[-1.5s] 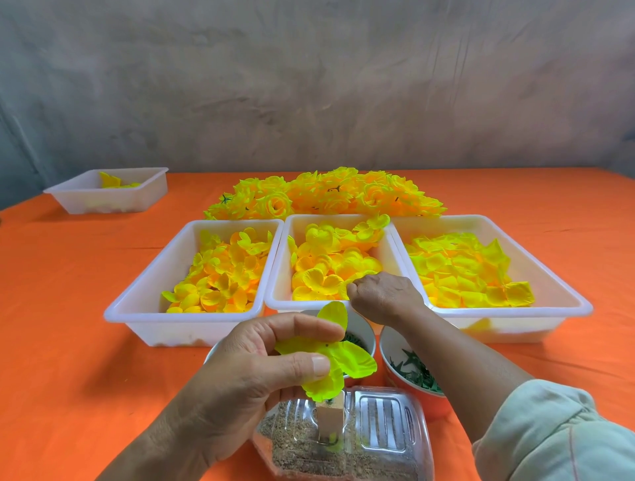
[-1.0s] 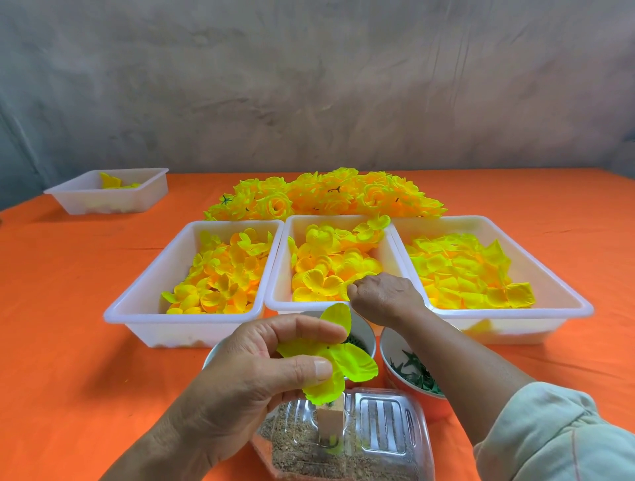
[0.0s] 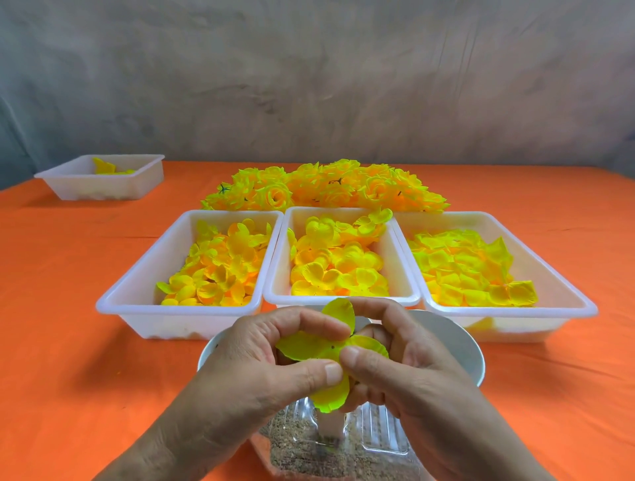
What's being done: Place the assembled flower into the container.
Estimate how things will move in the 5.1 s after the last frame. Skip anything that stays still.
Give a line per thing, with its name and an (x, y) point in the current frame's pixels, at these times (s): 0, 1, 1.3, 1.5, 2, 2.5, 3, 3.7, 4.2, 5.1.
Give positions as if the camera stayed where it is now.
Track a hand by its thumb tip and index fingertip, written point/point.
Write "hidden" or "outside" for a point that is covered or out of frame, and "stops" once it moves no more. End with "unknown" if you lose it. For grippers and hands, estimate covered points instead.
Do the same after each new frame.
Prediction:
yellow four-petal fabric piece: (332, 351) (329, 384) (328, 386) (329, 392) (331, 393) (333, 396) (331, 393) (332, 387) (332, 377) (335, 335)
small green plastic peg: hidden (332, 383) (332, 383) (332, 383) (332, 383) (332, 383) (332, 383) (332, 383) (332, 372) (340, 332)
left hand: (345, 380)/(349, 329) (332, 388)/(348, 368) (339, 386)/(349, 371) (340, 394)/(348, 380) (292, 355)/(305, 321) (349, 403)/(353, 360) (313, 385)/(325, 363) (313, 398)/(327, 351) (330, 386)/(336, 346) (332, 345)/(341, 306)
right hand: (342, 360)/(329, 312) (344, 384)/(334, 338) (337, 379)/(333, 342) (343, 388)/(334, 359) (363, 362)/(365, 360) (370, 364)/(362, 369) (351, 378)/(348, 361) (350, 379)/(343, 360) (347, 368)/(343, 355) (362, 345)/(343, 325)

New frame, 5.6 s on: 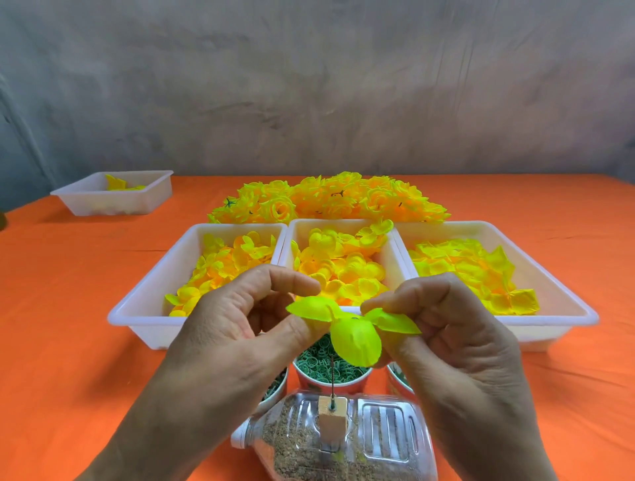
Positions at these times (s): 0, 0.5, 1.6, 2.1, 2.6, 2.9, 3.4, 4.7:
yellow four-petal fabric piece: (351, 325) (341, 327) (329, 352) (330, 356) (329, 349) (327, 345) (314, 323) (282, 315)
small green plastic peg: (340, 331) (343, 322) hidden (349, 341) (351, 343) (346, 344) (344, 336) (359, 358)
left hand: (337, 334)/(330, 287) (350, 355)/(351, 300) (360, 366)/(358, 312) unknown

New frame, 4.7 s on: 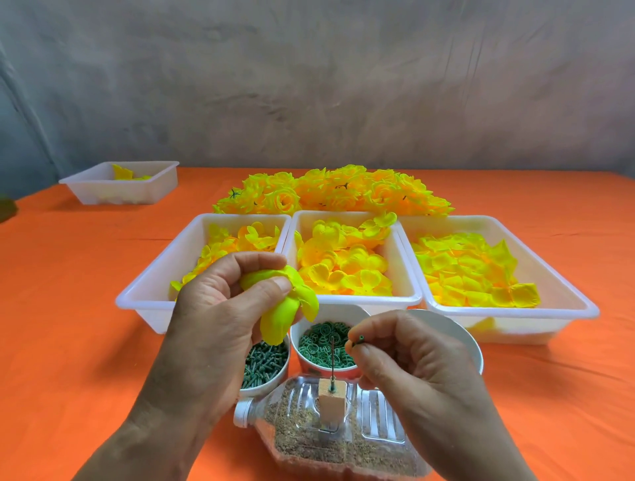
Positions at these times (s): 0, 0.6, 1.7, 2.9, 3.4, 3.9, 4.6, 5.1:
yellow four-petal fabric piece: (285, 298) (274, 302) (278, 300) (298, 307) (327, 330) (328, 342) stops
small green plastic peg: (358, 340) (336, 326) (338, 328) (333, 377) (334, 370) stops
left hand: (295, 288)/(292, 264) (277, 289)/(278, 267) (281, 287)/(285, 267) (301, 295)/(306, 274) (331, 323)/(340, 296) (334, 338)/(337, 311) (329, 338)/(338, 310) (332, 348)/(338, 315)
right hand: (345, 348)/(343, 335) (325, 341)/(321, 333) (327, 339)/(324, 336) (331, 379)/(327, 384) (361, 311)/(345, 274) (346, 334)/(337, 304) (336, 322)/(333, 302) (337, 333)/(332, 308)

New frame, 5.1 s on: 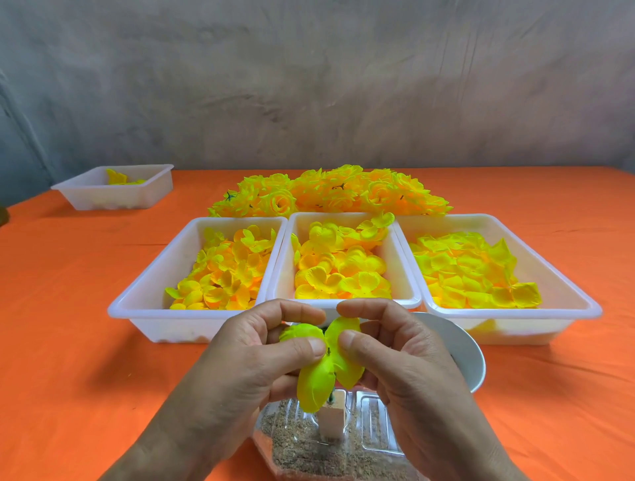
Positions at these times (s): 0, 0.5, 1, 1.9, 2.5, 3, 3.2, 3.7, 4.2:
yellow four-petal fabric piece: (325, 358) (327, 388) (329, 395) (335, 397) stops
green plastic ring: hidden hidden hidden hidden hidden hidden (321, 328) (325, 334) (319, 344)
left hand: (329, 359)/(334, 324) (326, 388)/(335, 355) (323, 387)/(318, 355) (380, 405)/(371, 398) (372, 401)/(370, 391) unknown
right hand: (334, 344)/(328, 318) (340, 372)/(326, 346) (338, 372)/(335, 358) (381, 279)/(372, 280) (324, 321)/(326, 320) (323, 321)/(323, 325) (331, 321)/(327, 325) (328, 354)/(325, 333) (314, 368)/(306, 341)

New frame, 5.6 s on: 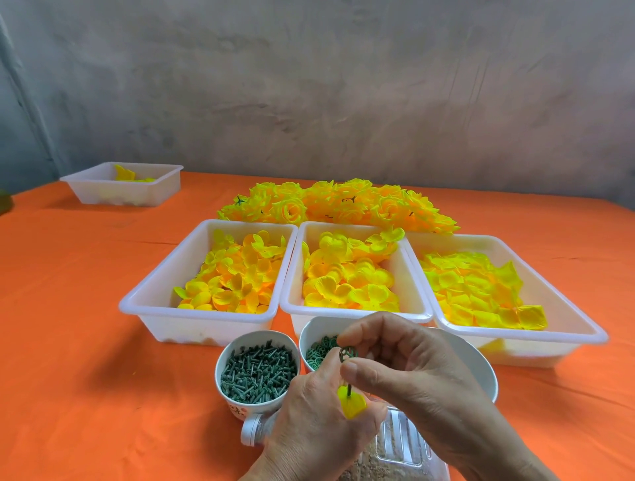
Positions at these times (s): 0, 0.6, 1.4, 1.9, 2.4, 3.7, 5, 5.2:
yellow four-petal fabric piece: (351, 401) (352, 401) (347, 404) (346, 405) (351, 408) (350, 415) stops
green plastic ring: (347, 354) (355, 361) hidden hidden (351, 399) hidden (351, 402) (351, 404)
left hand: (381, 412)/(364, 375) (380, 407)/(359, 358) (378, 395)/(356, 369) (392, 412)/(360, 369) (391, 423)/(374, 360) (360, 408)/(352, 409) (352, 406)/(343, 403) (351, 406)/(342, 404)
right hand: (338, 379)/(334, 348) (351, 390)/(344, 358) (339, 396)/(339, 388) (340, 409)/(335, 391) (357, 420)/(341, 381) (345, 406)/(355, 401) (355, 403)/(360, 409) (356, 403)/(360, 412)

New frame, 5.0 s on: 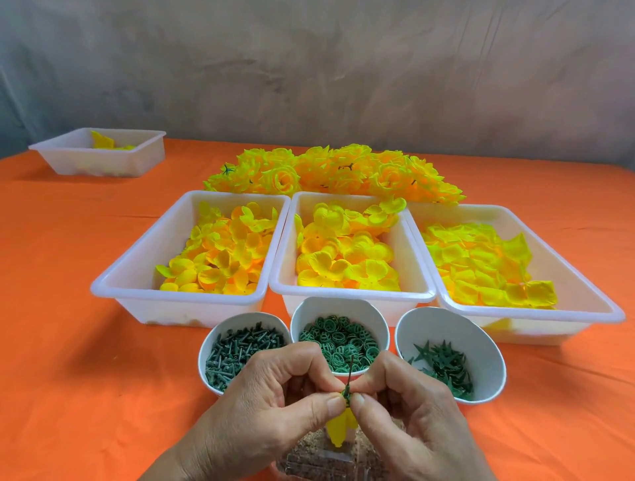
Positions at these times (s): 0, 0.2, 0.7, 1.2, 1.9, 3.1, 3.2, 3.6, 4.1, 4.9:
yellow cupped multi-petal fabric piece: hidden hidden hidden (386, 206) (368, 225) (374, 232) (375, 227) (363, 236) (350, 246) (340, 257)
left hand: (347, 406)/(336, 402) (346, 405)/(335, 402) (301, 264)/(304, 266) (321, 271)/(328, 274) (319, 276)/(325, 278) (319, 268)/(322, 271) (324, 262)/(322, 266) (359, 246)/(347, 242) (339, 242)/(335, 252) (336, 254)/(333, 235)
right hand: (350, 400)/(356, 406) (351, 401)/(356, 409) (386, 294)/(384, 302) (377, 230)/(371, 215) (352, 236)/(334, 225) (390, 217)/(391, 227) (393, 214)/(387, 233) (377, 219)/(375, 248) (363, 243)/(363, 247) (377, 233)/(367, 235)

